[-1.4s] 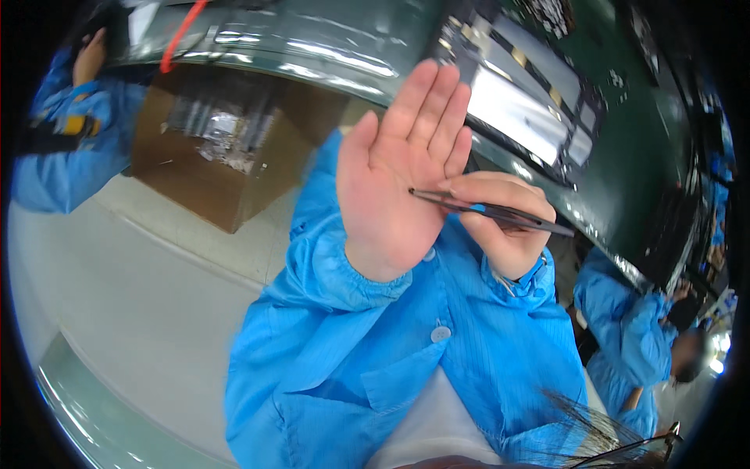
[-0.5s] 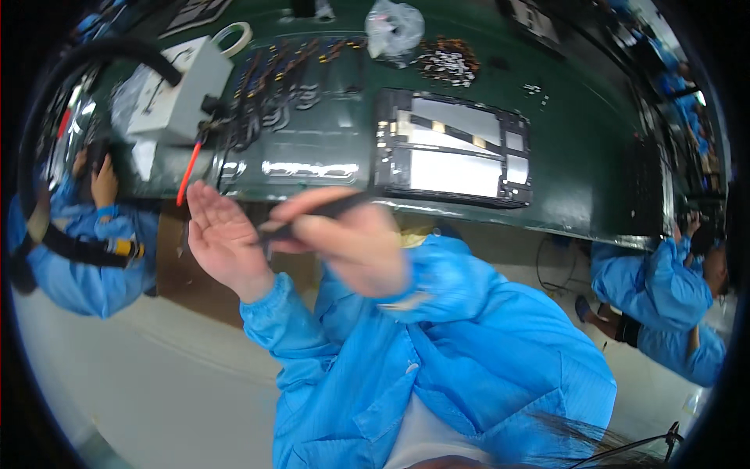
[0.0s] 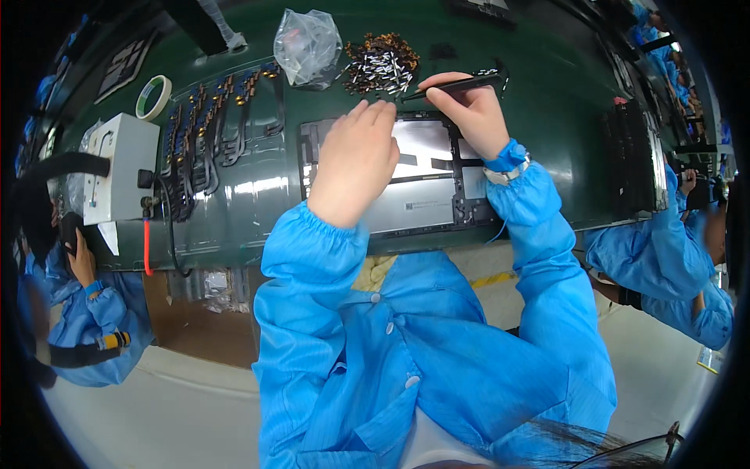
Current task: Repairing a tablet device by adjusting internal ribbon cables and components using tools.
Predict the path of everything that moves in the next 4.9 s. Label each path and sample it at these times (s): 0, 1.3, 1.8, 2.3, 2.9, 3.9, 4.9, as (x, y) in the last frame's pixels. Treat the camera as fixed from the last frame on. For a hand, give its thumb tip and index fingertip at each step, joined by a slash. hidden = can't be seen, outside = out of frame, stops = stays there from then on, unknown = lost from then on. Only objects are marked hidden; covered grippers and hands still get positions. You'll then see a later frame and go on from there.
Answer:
black tweezers: (455, 86) (452, 118) (450, 117) (450, 116) (514, 118) (553, 238) (400, 209)
right hand: (431, 94)/(423, 87) (433, 125)/(423, 111) (433, 125)/(420, 109) (433, 123)/(421, 109) (518, 121)/(499, 122) (524, 237)/(514, 202) (363, 215)/(343, 213)

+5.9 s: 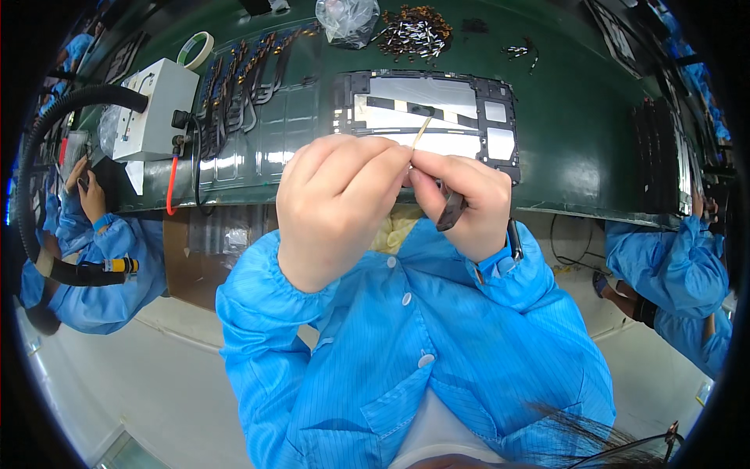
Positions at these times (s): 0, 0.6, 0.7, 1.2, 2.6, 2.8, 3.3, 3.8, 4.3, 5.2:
black tweezers: (450, 208) (457, 204) (459, 199) (479, 218) (431, 223) (420, 226) (478, 255) (503, 228) (437, 108) (542, 102)
thin black ribbon cable: (418, 138) (407, 168) (412, 170) (381, 173) (366, 175) (354, 180) (414, 211) (442, 197) (428, 73) (473, 78)
left hand: (390, 172)/(399, 149) (207, 256)/(203, 257) (206, 262)/(202, 265) (351, 179)/(332, 150) (350, 175)/(345, 162) (346, 180)/(337, 170) (260, 182)/(258, 175) (264, 201)/(265, 186) (392, 92)/(414, 63) (403, 99)/(450, 72)
right hand: (414, 176)/(408, 153) (417, 186)/(409, 170) (419, 181)/(412, 167) (405, 199)/(396, 191) (373, 194)/(369, 172) (366, 200)/(361, 179) (419, 227)/(416, 213) (451, 194)/(447, 181) (451, 92)/(442, 76) (524, 91)/(519, 78)

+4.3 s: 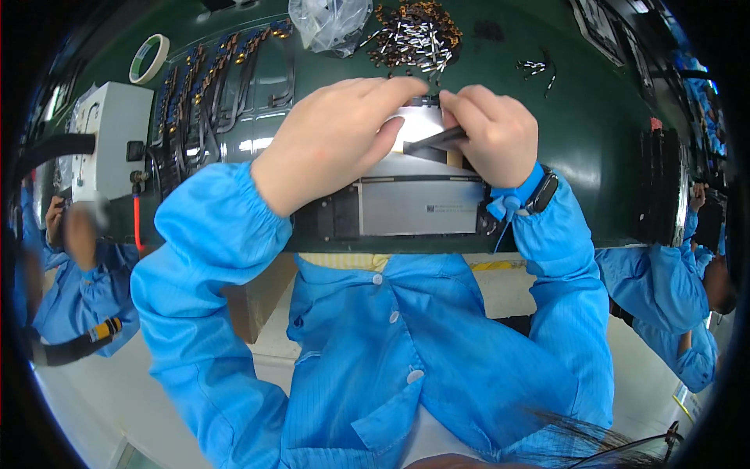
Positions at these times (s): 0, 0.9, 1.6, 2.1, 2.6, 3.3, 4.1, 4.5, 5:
black tweezers: (438, 140) (562, 144) (547, 135) (524, 160) (514, 153) (533, 147) (447, 129) (472, 104) (428, 127)
thin black ribbon cable: (434, 98) (488, 107) (478, 107) (481, 108) (485, 111) (497, 122) (440, 103) (442, 101) hidden
left hand: (387, 124)/(419, 89) (398, 127)/(461, 100) (390, 124)/(430, 110) (396, 134)/(420, 121) (396, 139)/(433, 128) (420, 152)/(435, 133) (404, 277)/(427, 244) (398, 263)/(422, 228) (395, 253)/(418, 223)
right hand: (457, 120)/(449, 101) (543, 127)/(540, 110) (515, 125)/(519, 108) (514, 138)/(519, 122) (511, 140)/(518, 122) (523, 121)/(528, 104) (468, 115)/(440, 92) (478, 112)/(445, 79) (458, 118)/(431, 88)

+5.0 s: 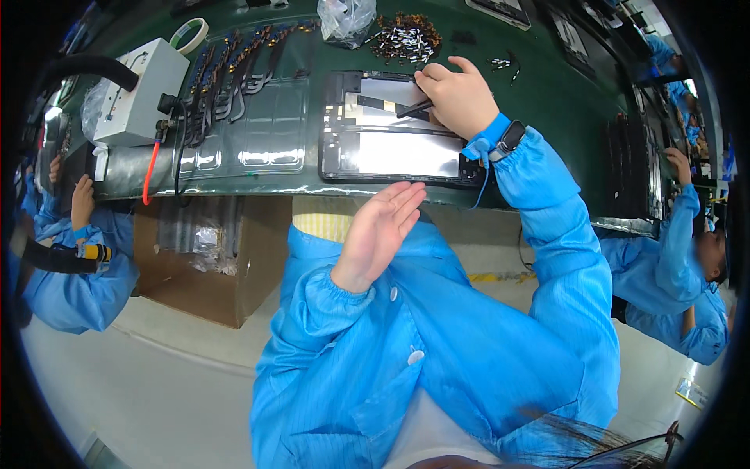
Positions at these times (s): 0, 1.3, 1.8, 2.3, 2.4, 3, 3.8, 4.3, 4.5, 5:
black tweezers: (416, 109) hidden hidden (445, 92) (439, 94) hidden hidden hidden hidden hidden
opened tablet assembly: (404, 129) (493, 140) (508, 130) (420, 123) (414, 122) (410, 131) outside outside outside outside
left hand: (389, 202)/(409, 183) (505, 201)/(543, 188) (509, 196)/(556, 172) (452, 153)/(456, 147) (443, 153)/(448, 148) (334, 191)/(323, 156) (331, 159)/(324, 120) (364, 187)/(377, 169) (369, 196)/(378, 180) (361, 188)/(373, 168)
right hand: (440, 102)/(419, 78) (576, 179)/(592, 141) (580, 152)/(591, 115) (444, 106)/(430, 78) (442, 105)/(424, 78) (487, 113)/(474, 85) (547, 48)/(533, 41) outside outside outside

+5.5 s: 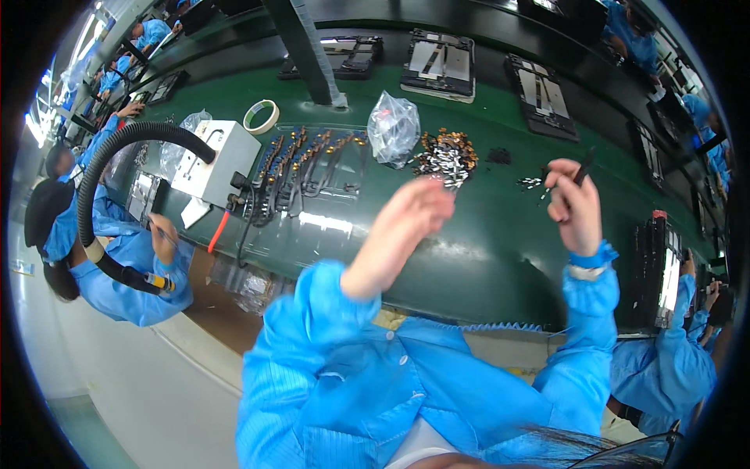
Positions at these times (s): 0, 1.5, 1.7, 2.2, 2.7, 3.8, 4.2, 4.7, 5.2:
black tweezers: (580, 174) (569, 251) (534, 272) (571, 294) (423, 116) (429, 123) (432, 129) (437, 125) (443, 120)
opened tablet assembly: (439, 66) (473, 247) (448, 250) (435, 250) stops
left hand: (427, 207)/(438, 180) (397, 230)/(409, 223) (384, 246)/(387, 232) (373, 217)/(370, 177) (405, 175)/(418, 147) (387, 169)/(395, 161) (393, 171)/(398, 163) (391, 170)/(398, 164) (385, 161)/(398, 151)
right hand: (561, 177)/(551, 163) (569, 248)/(554, 227) (518, 277)/(523, 255) (583, 280)/(562, 268) (403, 119)/(399, 113) (410, 127)/(411, 118) (414, 135)/(415, 128) unknown

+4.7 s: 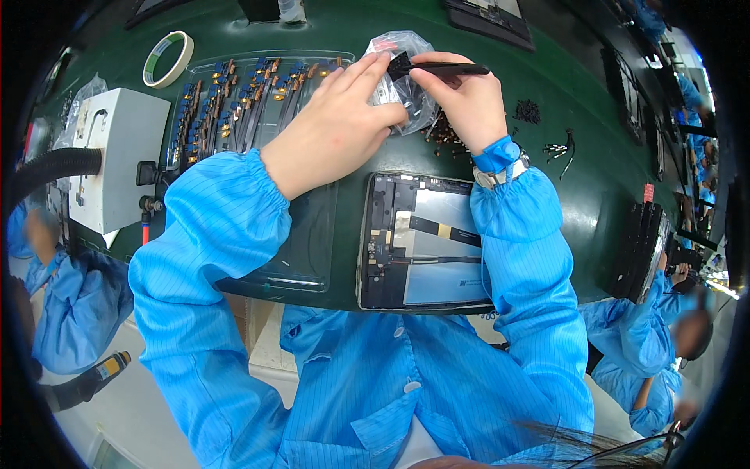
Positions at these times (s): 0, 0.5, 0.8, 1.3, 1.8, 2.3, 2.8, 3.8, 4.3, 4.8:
black tweezers: (461, 64) (476, 61) (579, 233) (509, 363) (483, 385) (172, 294) (236, 339) (521, 188) (528, 192) (526, 195)
tiny black ring: hidden hidden hidden (432, 329) (408, 374) hidden hidden hidden hidden hidden
left hand: (381, 124)/(394, 116) (375, 115)/(398, 99) (368, 137)/(425, 96) (425, 287)/(490, 254) (383, 320)/(446, 280) (159, 303)/(154, 283) (160, 333)/(152, 300) (454, 207)/(469, 177) (451, 208)/(464, 159) (452, 208)/(463, 157)

